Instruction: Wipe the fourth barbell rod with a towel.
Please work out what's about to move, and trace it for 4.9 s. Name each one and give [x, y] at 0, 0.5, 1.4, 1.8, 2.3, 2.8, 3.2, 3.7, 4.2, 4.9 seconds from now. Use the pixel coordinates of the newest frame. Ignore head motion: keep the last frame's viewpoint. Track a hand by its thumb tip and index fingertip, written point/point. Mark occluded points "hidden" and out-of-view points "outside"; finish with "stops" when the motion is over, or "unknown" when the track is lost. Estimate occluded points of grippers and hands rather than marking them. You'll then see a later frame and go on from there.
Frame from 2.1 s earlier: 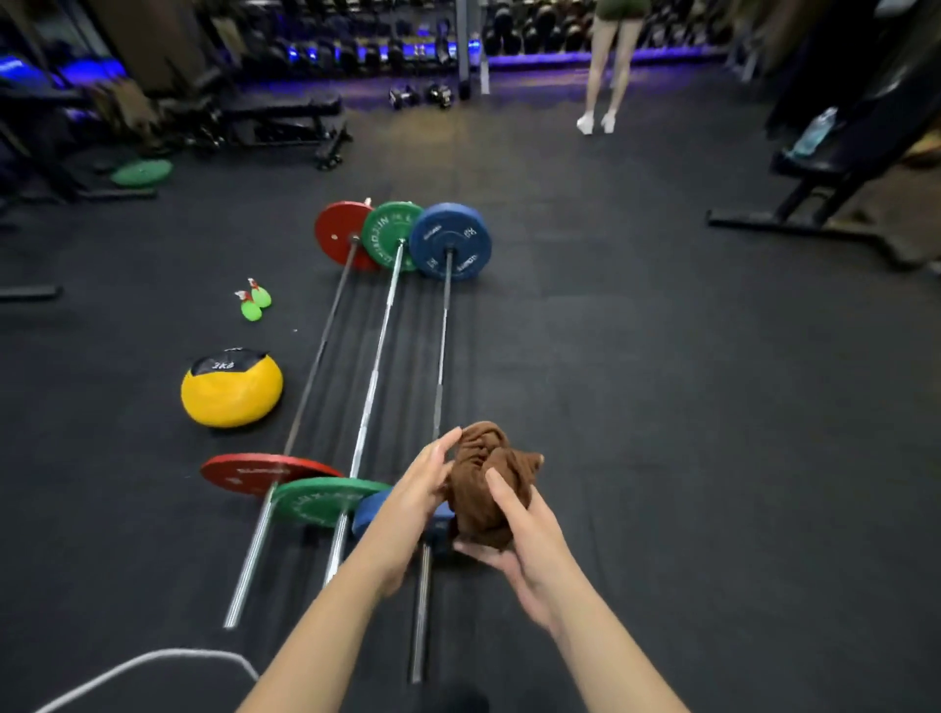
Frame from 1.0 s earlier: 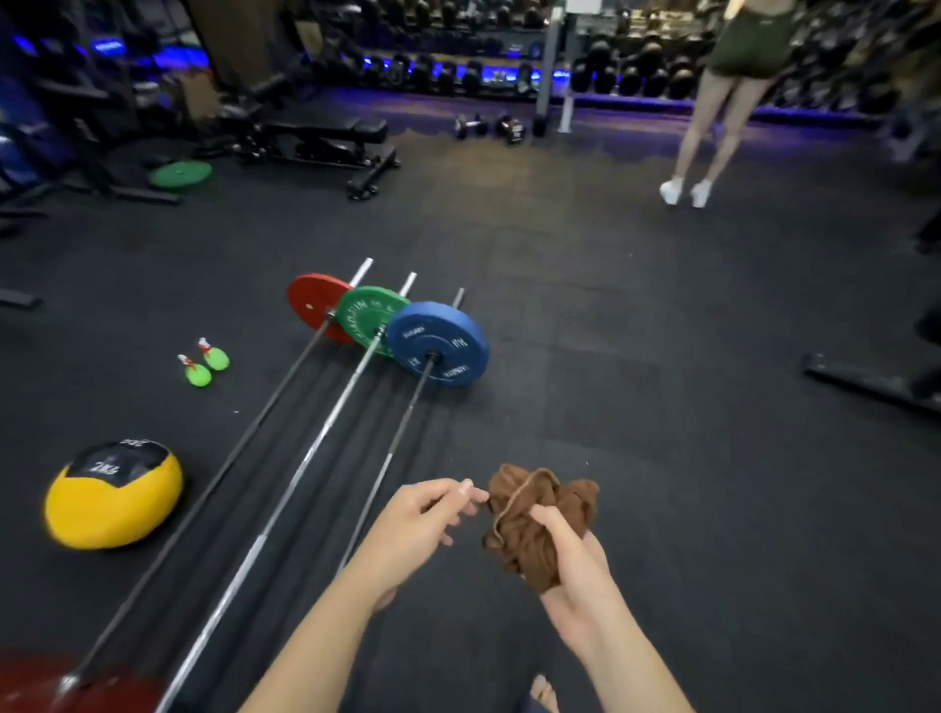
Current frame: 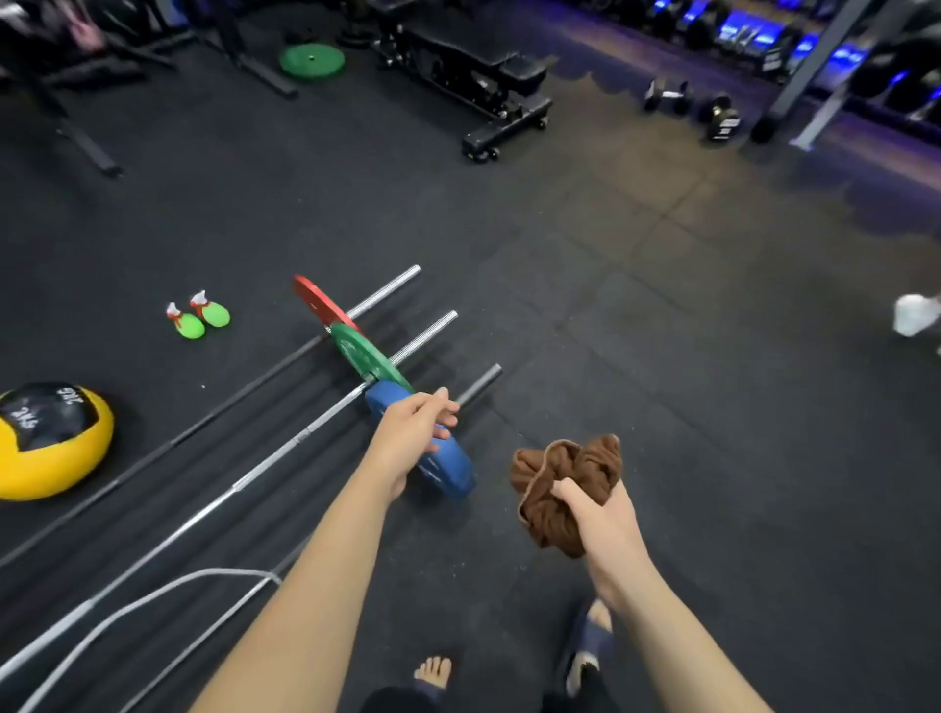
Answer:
brown towel: [563, 490] [556, 336] [473, 379] [456, 385] [444, 398] [443, 398] [444, 393] [435, 420] [440, 405] [441, 429]
left hand: [441, 392]/[457, 410] [437, 359]/[446, 366] [412, 397]/[392, 401] [412, 391]/[391, 393] [407, 390]/[391, 405] [421, 407]/[397, 413] [417, 401]/[394, 407] [415, 404]/[393, 409] [421, 405]/[398, 411] [427, 413]/[406, 420]
right hand: [558, 493]/[559, 468] [553, 337]/[545, 324] [472, 383]/[465, 370] [456, 389]/[450, 378] [448, 403]/[439, 390] [452, 401]/[438, 393] [451, 397]/[436, 387] [443, 423]/[431, 411] [445, 408]/[439, 397] [445, 428]/[430, 419]

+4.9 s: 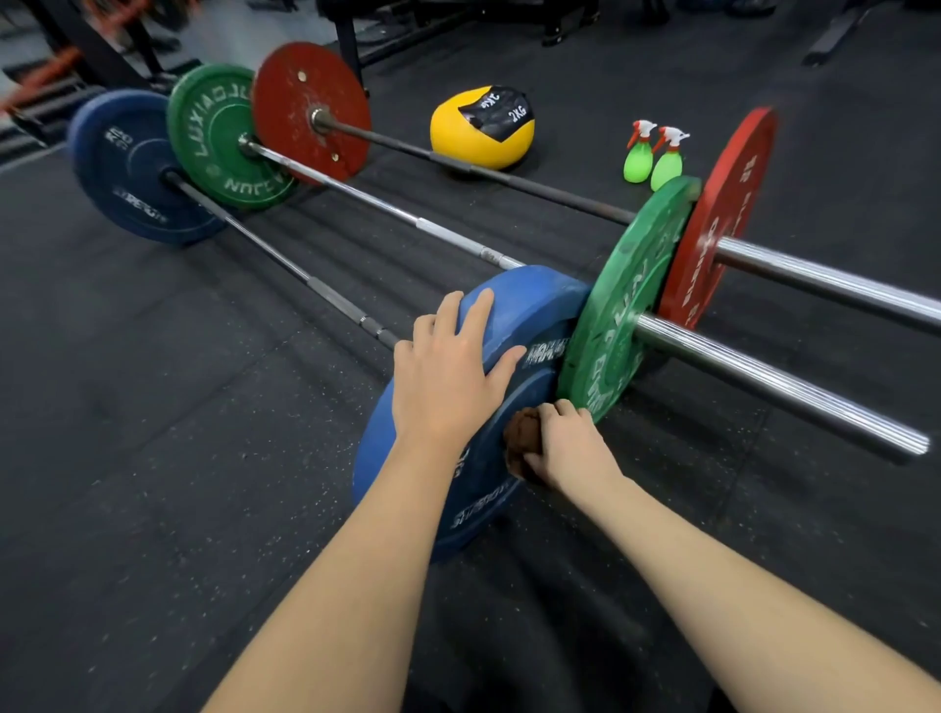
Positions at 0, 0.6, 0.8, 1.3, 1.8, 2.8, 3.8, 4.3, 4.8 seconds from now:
brown towel: [523, 442] [550, 459] [543, 454] [654, 531] [607, 506] [766, 607] [546, 458] [543, 505] [534, 482]
left hand: [511, 345]/[477, 293] [511, 347]/[475, 294] [512, 347]/[477, 295] [506, 362]/[469, 307] [505, 362]/[468, 309] [505, 359]/[469, 307] [465, 396]/[402, 336] stops
right hand: [526, 452]/[541, 415] [564, 484]/[566, 439] [558, 473]/[547, 421] [640, 531]/[640, 500] [604, 514]/[601, 474] [738, 594]/[755, 564] [532, 442]/[515, 470] [553, 429]/[517, 477] [536, 420]/[506, 473]

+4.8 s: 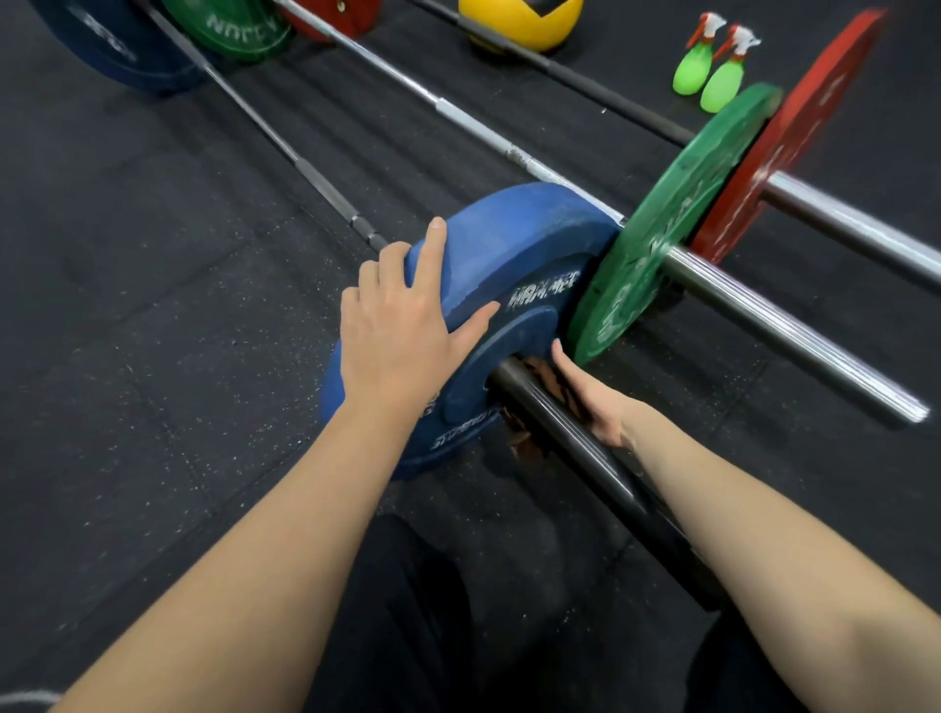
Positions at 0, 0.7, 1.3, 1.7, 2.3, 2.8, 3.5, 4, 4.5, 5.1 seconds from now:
brown towel: [538, 403] [552, 392] [611, 455] [581, 433] [615, 471] [606, 453] [634, 485] [746, 596] [555, 367] [581, 394]
left hand: [482, 302]/[425, 227] [482, 300]/[421, 227] [484, 303]/[422, 237] [482, 298]/[420, 236] [489, 298]/[429, 234] [490, 297]/[431, 231] [500, 307]/[472, 227] [500, 310]/[471, 234] [500, 302]/[469, 228] [497, 298]/[468, 227]
right hand: [551, 342]/[510, 391] [548, 331]/[507, 381] [581, 387]/[565, 451] [576, 363]/[538, 430] [604, 393]/[565, 460] [593, 389]/[564, 464] [625, 417]/[607, 483] [669, 503]/[701, 557] [525, 374]/[560, 361] [546, 401]/[578, 404]

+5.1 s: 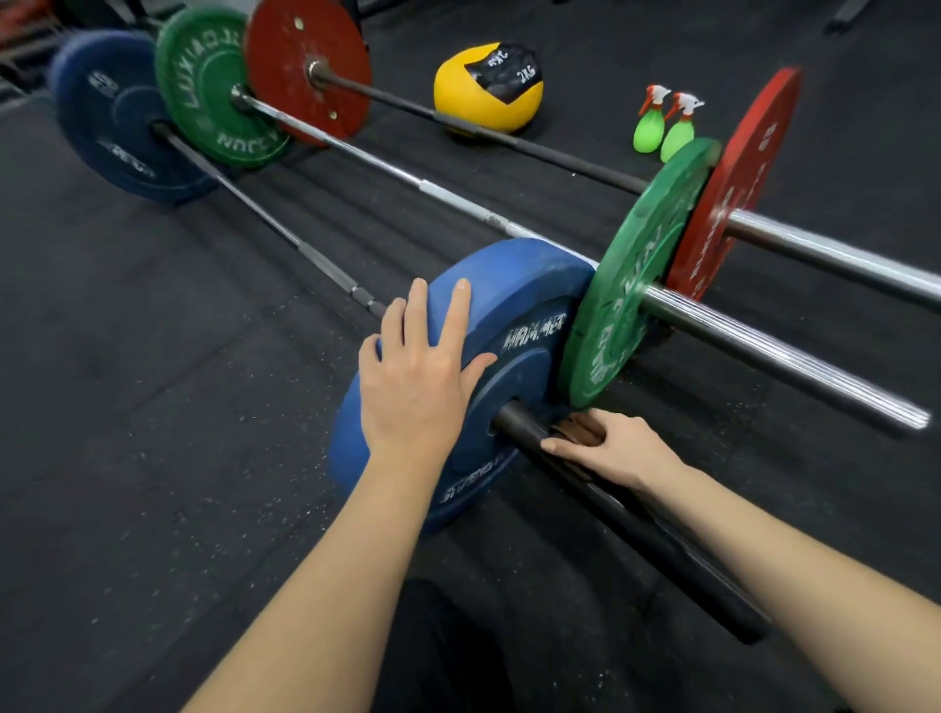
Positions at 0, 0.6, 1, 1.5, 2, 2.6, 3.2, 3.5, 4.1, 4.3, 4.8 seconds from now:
brown towel: [578, 432] [541, 408] [572, 437] [545, 428] [565, 444] [618, 483] [732, 579] [782, 583] [569, 516] [579, 538] [510, 459]
left hand: [482, 348]/[448, 287] [481, 346]/[446, 287] [483, 347]/[447, 287] [473, 352]/[435, 296] [479, 351]/[440, 292] [480, 356]/[443, 295] [485, 356]/[448, 294] [496, 352]/[455, 289] [587, 508]/[555, 459] [572, 514]/[546, 492] [512, 456]/[487, 442]
right hand: [543, 443]/[578, 444] [502, 444]/[528, 396] [542, 476]/[570, 432] [525, 491]/[544, 405] [538, 490]/[565, 424] [579, 534]/[602, 459] [681, 612]/[727, 562] [687, 567]/[737, 549] [590, 410]/[528, 479] [631, 449]/[627, 425] [621, 486]/[640, 521]

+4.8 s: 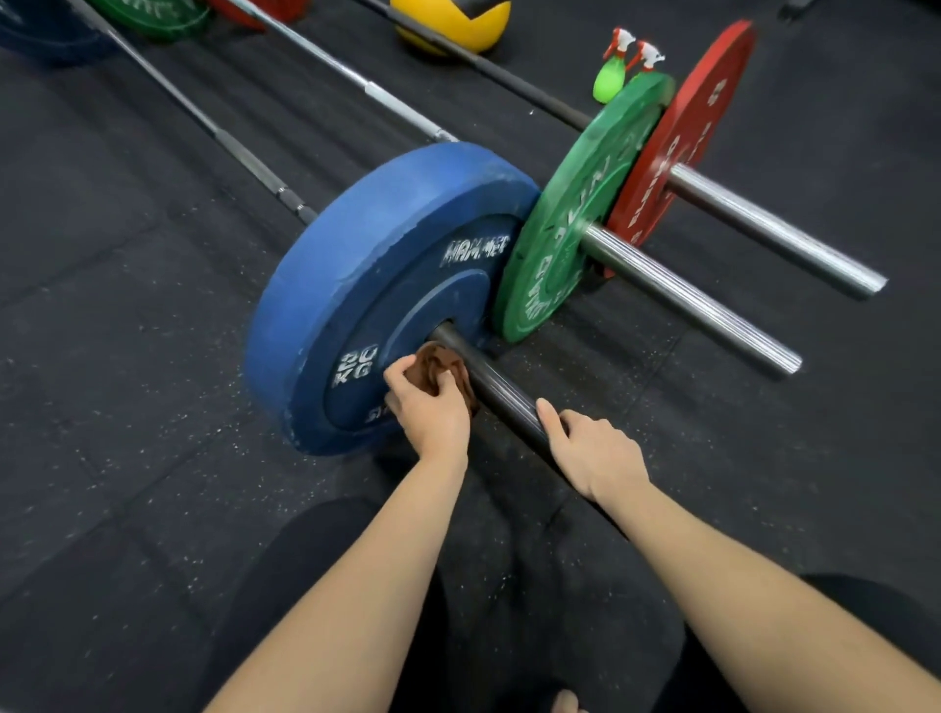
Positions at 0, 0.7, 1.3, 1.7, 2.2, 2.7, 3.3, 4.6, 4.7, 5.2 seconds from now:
brown towel: [440, 375] [483, 389] [546, 447] [528, 446] [554, 467] [626, 541] [617, 530] [611, 416] [656, 414] [752, 374]
left hand: [442, 372]/[417, 357] [480, 384]/[472, 368] [537, 431]/[535, 418] [523, 428]/[523, 418] [541, 451]/[537, 433] [612, 519]/[609, 503] [603, 511]/[600, 495] [600, 416]/[615, 378] [628, 409]/[644, 350] [645, 370]/[627, 388]
right hand: [543, 404]/[555, 439] [552, 396]/[571, 439] [581, 385]/[583, 431] [615, 421]/[599, 413] [607, 399]/[585, 425] [656, 393]/[599, 427] [650, 391]/[598, 427] [636, 368]/[579, 385] [661, 370]/[620, 381] [757, 348]/[755, 340]

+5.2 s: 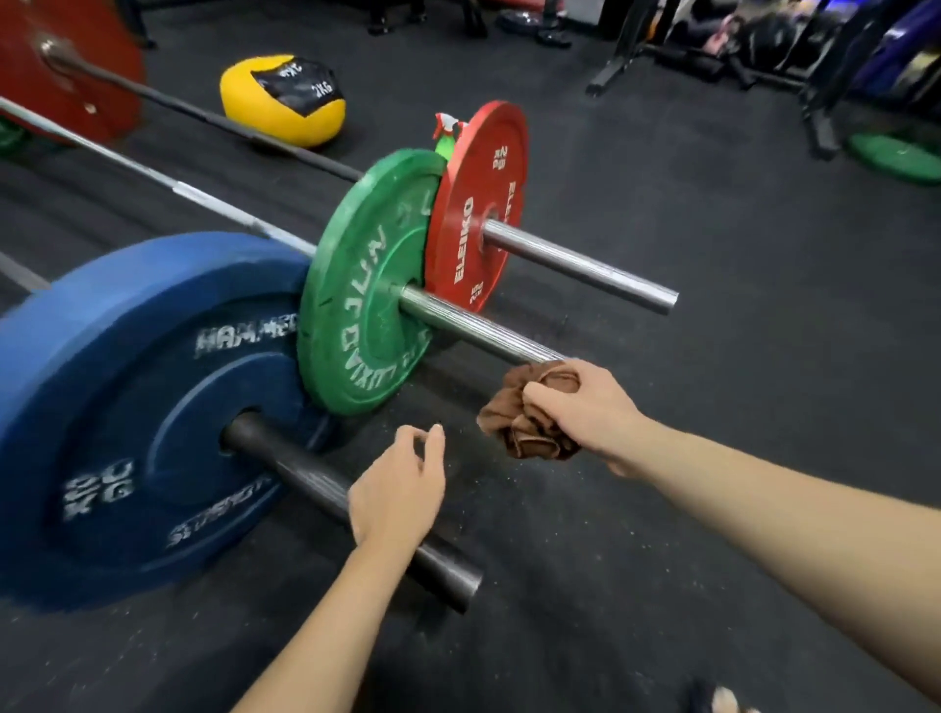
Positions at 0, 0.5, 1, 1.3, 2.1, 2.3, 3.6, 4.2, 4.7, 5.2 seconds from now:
brown towel: [531, 412] [458, 314] [414, 305] [434, 314] [432, 315] [484, 338] [501, 352] [516, 361] [587, 378] [449, 379]
left hand: [437, 427]/[433, 448] [418, 425]/[392, 441] [421, 432]/[359, 436] [422, 433]/[357, 437] [425, 433]/[363, 439] [423, 433]/[363, 437] [422, 439]/[361, 449] [412, 433]/[356, 441] stops
right hand: [526, 386]/[529, 377] [455, 324]/[462, 282] [416, 316]/[425, 283] [430, 296]/[450, 287] [428, 308]/[444, 288] [482, 334]/[495, 317] [494, 328]/[507, 320] [515, 353]/[525, 331] [574, 354]/[584, 356] [453, 371]/[433, 361]

